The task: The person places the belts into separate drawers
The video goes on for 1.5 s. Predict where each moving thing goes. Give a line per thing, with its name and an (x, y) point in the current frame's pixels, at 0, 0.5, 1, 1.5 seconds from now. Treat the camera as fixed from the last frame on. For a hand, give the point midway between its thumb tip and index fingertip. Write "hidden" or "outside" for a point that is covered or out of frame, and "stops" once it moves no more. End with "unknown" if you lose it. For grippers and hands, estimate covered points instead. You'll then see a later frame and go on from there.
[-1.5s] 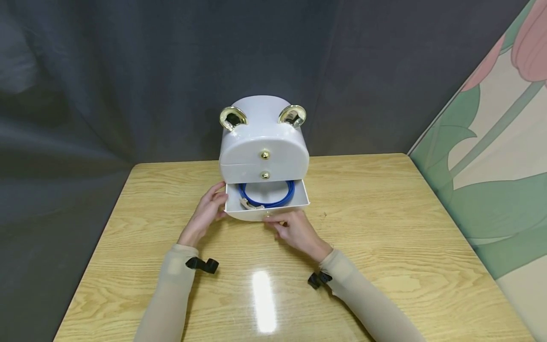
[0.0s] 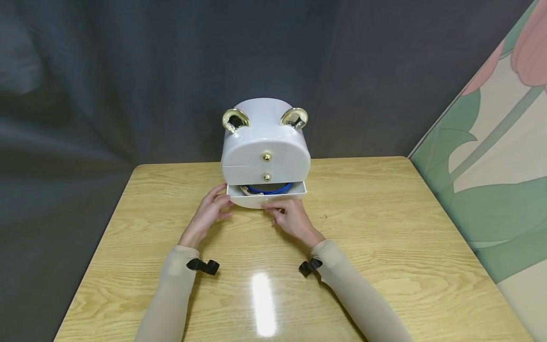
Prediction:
right hand: (271, 208) (271, 202) (270, 197) (270, 196)

